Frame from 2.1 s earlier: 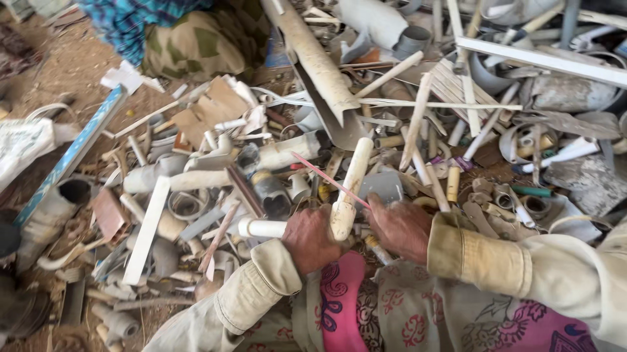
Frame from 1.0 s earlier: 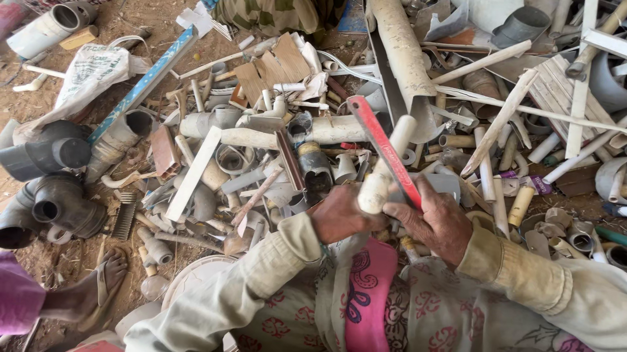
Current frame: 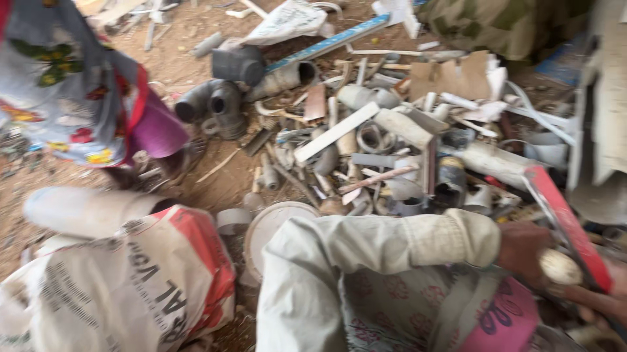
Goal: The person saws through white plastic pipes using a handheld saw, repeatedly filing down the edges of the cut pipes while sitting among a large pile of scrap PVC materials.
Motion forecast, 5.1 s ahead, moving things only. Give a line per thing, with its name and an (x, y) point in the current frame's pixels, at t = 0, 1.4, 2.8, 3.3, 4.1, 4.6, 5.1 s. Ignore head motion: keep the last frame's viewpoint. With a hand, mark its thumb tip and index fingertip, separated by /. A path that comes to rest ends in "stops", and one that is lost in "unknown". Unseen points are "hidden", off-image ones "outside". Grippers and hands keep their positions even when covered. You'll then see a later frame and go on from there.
white plastic pipe with elbow joint: (559, 266) (554, 248) (547, 257) (555, 253) (539, 256) (541, 249) (547, 240)
red hacksaw blade: (580, 242) (598, 238) (578, 244) (612, 248) (598, 247) (586, 240) (562, 225)
left hand: (543, 288)/(550, 256) (540, 263)/(536, 239) (545, 269)/(535, 241) (546, 270)/(546, 233) (530, 275)/(522, 240) (531, 264)/(532, 237) (560, 262)/(553, 233)
right hand: (570, 307)/(582, 297) (566, 261)/(571, 258) (553, 266)/(546, 270) (557, 266)/(583, 252) (558, 266)/(555, 260) (559, 259)/(545, 259) (562, 267)/(568, 259)

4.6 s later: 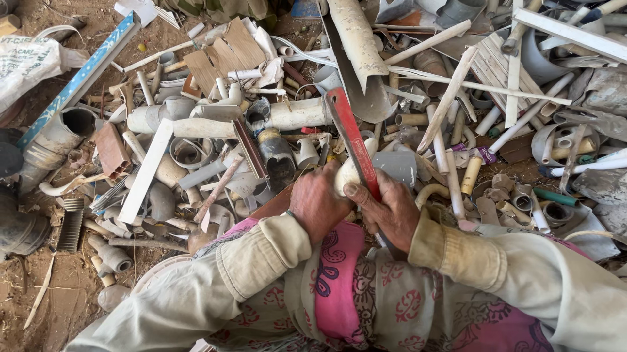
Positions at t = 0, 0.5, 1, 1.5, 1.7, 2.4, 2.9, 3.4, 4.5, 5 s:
red hacksaw blade: (362, 158) (347, 153) (368, 134) (357, 144) (363, 137) (358, 141) (347, 156) (375, 131) (351, 152) (362, 155)
left hand: (349, 196)/(339, 173) (358, 186)/(345, 164) (360, 180)/(343, 162) (356, 188)/(340, 165) (357, 191)/(342, 167) (357, 185)/(334, 168) (353, 188)/(335, 165) (356, 189)/(347, 165) (346, 196)/(332, 170) (351, 208)/(336, 175)
right hand: (350, 189)/(352, 187) (363, 187)/(366, 176) (374, 164)/(377, 172) (368, 172)/(377, 172) (372, 170)/(382, 167) (372, 178)/(378, 171) (363, 182)/(374, 184) (382, 163)/(380, 177) (366, 181)/(378, 183) (361, 194)/(376, 171)

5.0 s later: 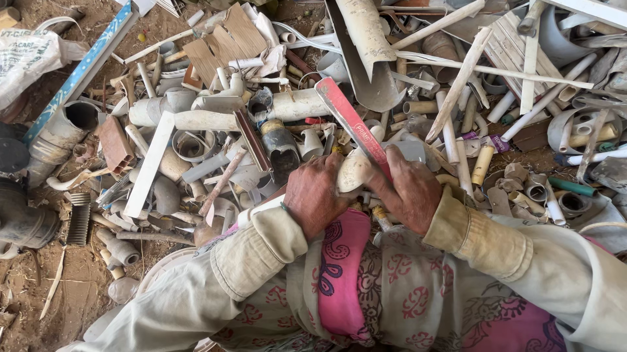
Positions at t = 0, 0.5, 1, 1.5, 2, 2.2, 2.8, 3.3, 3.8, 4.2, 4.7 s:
white plastic pipe with elbow joint: (353, 171) (351, 178) (362, 170) (359, 169) (369, 162) (369, 158) (373, 152) (369, 154) (370, 154) (351, 150) (345, 151)
red hacksaw blade: (365, 140) (349, 165) (370, 144) (360, 160) (383, 135) (383, 130) (385, 127) (378, 134) (373, 139) (373, 122) (388, 114)
left hand: (355, 195)/(339, 161) (353, 193)/(338, 174) (361, 187)/(346, 169) (362, 188)/(349, 175) (366, 183)/(356, 168) (370, 178)/(356, 163) (372, 172)/(359, 159) (368, 172)/(358, 161) (373, 169)/(361, 156) (364, 167)/(338, 143) (360, 165)/(334, 149)
right hand: (365, 180)/(381, 156) (353, 197)/(376, 181) (357, 190)/(383, 168) (362, 187)/(377, 174) (373, 176)/(398, 162) (372, 170)/(401, 160) (368, 165)/(399, 157) (365, 169)/(393, 159) (368, 168)/(381, 162) (383, 151)/(390, 153) (391, 142)/(400, 148)

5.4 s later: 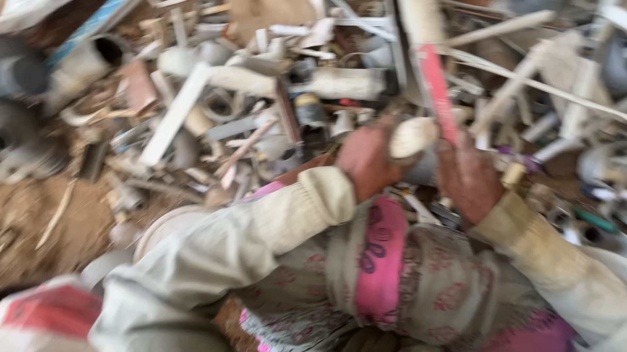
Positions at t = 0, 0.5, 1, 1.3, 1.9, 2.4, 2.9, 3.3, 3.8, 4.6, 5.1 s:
white plastic pipe with elbow joint: (412, 137) hidden hidden hidden hidden (487, 134) (415, 131) (432, 141) (429, 148) (421, 148) (433, 150)
red hacksaw blade: (442, 108) hidden hidden hidden hidden hidden (481, 105) (457, 118) (457, 127) (443, 142) (458, 124)
right hand: (447, 143)/(453, 150) (321, 182)/(331, 179) (257, 218)/(268, 209) (255, 220)/(265, 211) (273, 208)/(281, 198) (407, 152)/(414, 144) (472, 151)/(479, 143) (458, 155)/(467, 150) (456, 162)/(466, 155) (446, 175)/(456, 171) (457, 166)/(463, 156)

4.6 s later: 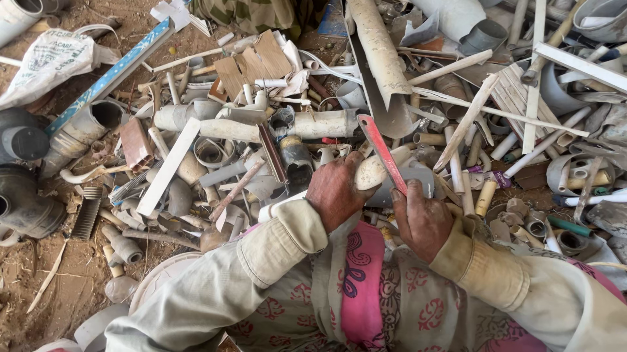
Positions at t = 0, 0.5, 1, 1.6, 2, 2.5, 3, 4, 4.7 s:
white plastic pipe with elbow joint: (370, 172) (381, 173) (374, 150) (412, 181) (421, 197) (437, 195) (425, 190) (430, 186) (432, 186)
red hacksaw blade: (389, 164) (399, 147) (450, 136) (453, 150) (450, 130) (471, 124) (481, 125) (486, 135) (497, 135)
left hand: (375, 188)/(363, 156) (376, 192)/(366, 160) (378, 206)/(396, 202) (399, 231)/(420, 225) (355, 154)/(365, 132) (354, 159)/(348, 144) (351, 161)/(343, 146) (414, 222)/(412, 187) (410, 217)/(422, 175)
right hand: (396, 194)/(405, 189) (405, 185)/(409, 174) (433, 160)/(425, 164) (423, 166)/(435, 151) (423, 151)/(422, 143) (438, 145)/(439, 138) (455, 136)/(467, 119) (469, 133)/(453, 137) (476, 137)/(462, 137)

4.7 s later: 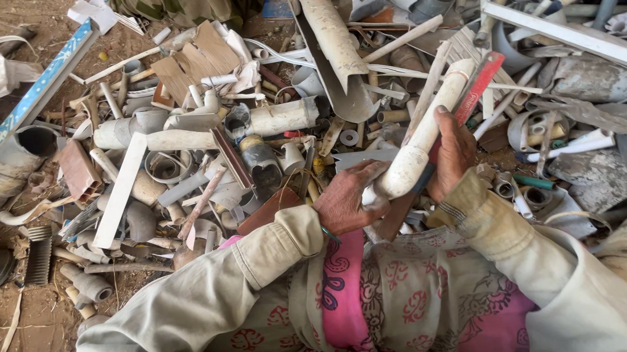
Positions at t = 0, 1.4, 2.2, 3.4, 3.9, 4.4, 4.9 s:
white plastic pipe with elbow joint: (406, 168) (342, 150) (342, 150) (354, 145) (344, 147) (345, 155) (343, 160)
red hacksaw blade: (464, 108) (359, 139) (368, 123) (350, 156) (362, 129) (351, 148) (352, 147)
left hand: (388, 205)/(394, 159) (343, 172)/(336, 127) (344, 175)/(337, 144) (359, 172)/(349, 148) (352, 167)/(342, 139) (353, 175)/(338, 153) (351, 180)/(333, 170)
right hand: (443, 112)/(429, 113) (368, 163)/(372, 163) (373, 162)/(372, 153) (367, 166)/(376, 164) (371, 153)/(375, 145) (366, 163)/(374, 160) (362, 171)/(374, 167)

